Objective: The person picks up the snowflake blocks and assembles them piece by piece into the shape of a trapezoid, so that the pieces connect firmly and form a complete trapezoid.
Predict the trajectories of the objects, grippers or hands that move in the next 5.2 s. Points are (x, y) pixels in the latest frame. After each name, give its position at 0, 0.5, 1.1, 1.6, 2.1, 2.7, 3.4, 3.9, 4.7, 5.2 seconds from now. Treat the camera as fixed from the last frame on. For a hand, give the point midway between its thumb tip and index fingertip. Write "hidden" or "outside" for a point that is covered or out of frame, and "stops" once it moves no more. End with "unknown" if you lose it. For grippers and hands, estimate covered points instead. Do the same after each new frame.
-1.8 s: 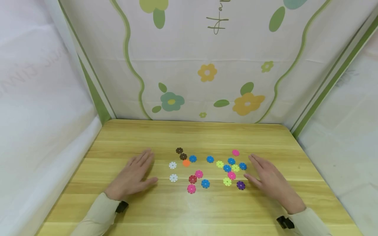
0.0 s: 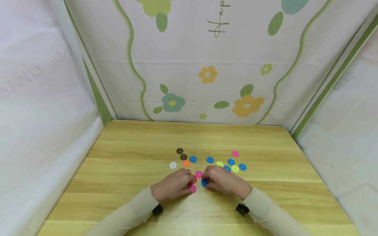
pink snowflake block: (193, 189) (194, 189) (192, 184) (193, 176) (192, 174) (192, 171) (193, 171) (193, 171) (193, 176) (189, 182)
blue snowflake block: (205, 183) (204, 183) (204, 180) (201, 170) (199, 170) (200, 169) (200, 169) (199, 169) (199, 172) (195, 176)
left hand: (191, 192) (193, 191) (192, 187) (191, 175) (190, 172) (190, 170) (191, 170) (191, 171) (194, 172) (195, 177)
right hand: (203, 186) (203, 186) (204, 183) (204, 173) (202, 173) (202, 173) (203, 172) (202, 173) (201, 175) (195, 179)

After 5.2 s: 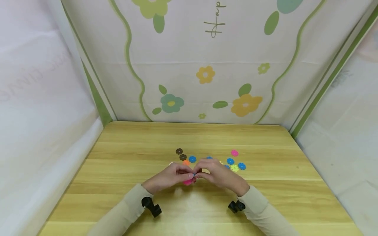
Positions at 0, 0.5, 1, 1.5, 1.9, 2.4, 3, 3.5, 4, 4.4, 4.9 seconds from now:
pink snowflake block: (188, 182) (166, 165) (164, 165) (163, 164) (166, 167) (175, 168) (175, 168) (176, 167) (178, 169) (184, 179) (183, 186)
blue snowflake block: (194, 176) (171, 158) (168, 158) (168, 157) (170, 159) (178, 163) (181, 164) (182, 166) (184, 168) (189, 172) (187, 181)
white snowflake block: hidden (173, 178) (172, 179) (173, 177) (178, 172) (188, 157) (187, 161) (186, 164) (188, 165) (191, 168) (191, 176)
left hand: (194, 176) (170, 159) (167, 158) (167, 158) (169, 160) (178, 162) (182, 166) (184, 168) (185, 170) (190, 173) (191, 178)
right hand: (194, 178) (181, 175) (172, 182) (172, 182) (178, 173) (188, 159) (187, 163) (187, 166) (188, 168) (191, 169) (189, 177)

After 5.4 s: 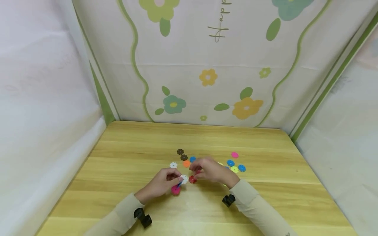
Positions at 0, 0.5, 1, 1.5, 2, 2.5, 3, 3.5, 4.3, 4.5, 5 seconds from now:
pink snowflake block: (175, 190) (174, 191) (176, 191) (177, 189) (182, 188) (185, 188) (182, 191) (184, 192) (174, 187) (165, 178) (159, 171)
blue snowflake block: (180, 184) (178, 185) (179, 185) (181, 182) (186, 181) (189, 182) (186, 185) (189, 186) (178, 181) (168, 172) (161, 166)
white snowflake block: (184, 179) (181, 179) (183, 179) (185, 177) (190, 176) (193, 177) (191, 181) (193, 181) (182, 178) (173, 167) (165, 161)
red snowflake block: (193, 179) (193, 179) (194, 177) (196, 178) (202, 172) (199, 170) (196, 174) (197, 175) (186, 171) (174, 160) (166, 154)
left hand: (183, 182) (181, 181) (182, 181) (184, 179) (189, 178) (192, 178) (190, 182) (194, 181) (185, 172) (174, 163) (166, 156)
right hand: (191, 177) (190, 180) (191, 181) (194, 181) (201, 172) (200, 172) (195, 176) (196, 178) (190, 173) (185, 167) (171, 169)

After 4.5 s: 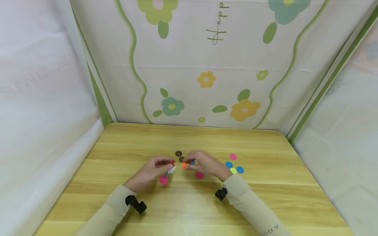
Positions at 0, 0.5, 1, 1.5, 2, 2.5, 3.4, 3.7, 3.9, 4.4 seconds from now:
pink snowflake block: (164, 180) (157, 173) (161, 174) (168, 175) (171, 176) (173, 176) (180, 182) (181, 184) (181, 184) (179, 186)
blue snowflake block: (167, 174) (159, 167) (164, 168) (171, 170) hidden hidden (184, 178) stops
white snowflake block: (171, 169) (163, 163) (168, 164) (175, 166) (179, 167) (180, 168) (188, 174) stops
red snowflake block: (172, 162) (165, 155) (169, 156) (180, 159) (184, 163) (186, 166) (192, 171) (192, 172) (192, 171) (188, 171)
white snowflake block: (171, 167) (171, 167) (179, 166) (192, 155) (192, 160) (190, 163) (194, 165) stops
left hand: (173, 164) (164, 157) (169, 159) (179, 162) (185, 165) (187, 168) (192, 168) (194, 169) (194, 169) (190, 168)
right hand: (183, 168) (170, 171) (179, 167) (192, 157) (192, 162) (191, 165) (195, 167) (195, 169) (196, 168) (200, 172)

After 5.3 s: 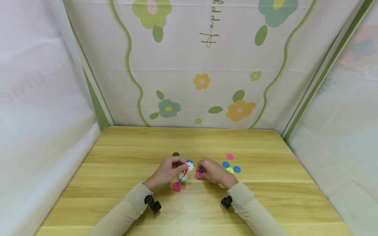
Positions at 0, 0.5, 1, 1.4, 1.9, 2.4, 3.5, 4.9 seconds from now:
white snowflake block: (190, 167) (191, 167) (191, 167) (192, 168) (191, 169) (190, 170) (193, 174) (190, 173)
pink snowflake block: (198, 175) (201, 176) (202, 168) (198, 161) (196, 163) (195, 164) (196, 168) (193, 167)
left hand: (187, 168) (188, 168) (188, 169) (189, 169) (189, 170) (189, 171) (196, 170) (193, 168)
right hand: (197, 178) (201, 177) (202, 169) (199, 162) (197, 163) (196, 164) (197, 170) (221, 187)

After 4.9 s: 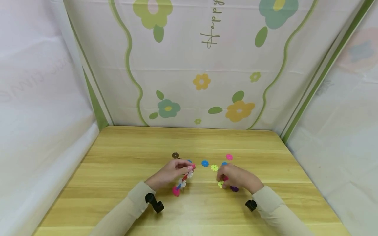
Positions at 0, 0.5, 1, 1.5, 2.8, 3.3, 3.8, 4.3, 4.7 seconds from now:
yellow snowflake block: (221, 184) (219, 180) (210, 163) (202, 160) (197, 164) stops
purple snowflake block: (234, 188) (234, 188) (234, 188) (234, 188) (234, 188) (234, 188) (234, 188) (222, 170) (208, 159)
right hand: (220, 187) (219, 180) (210, 164) (204, 160) (216, 166) (235, 186) (234, 190) (224, 170) (210, 159)

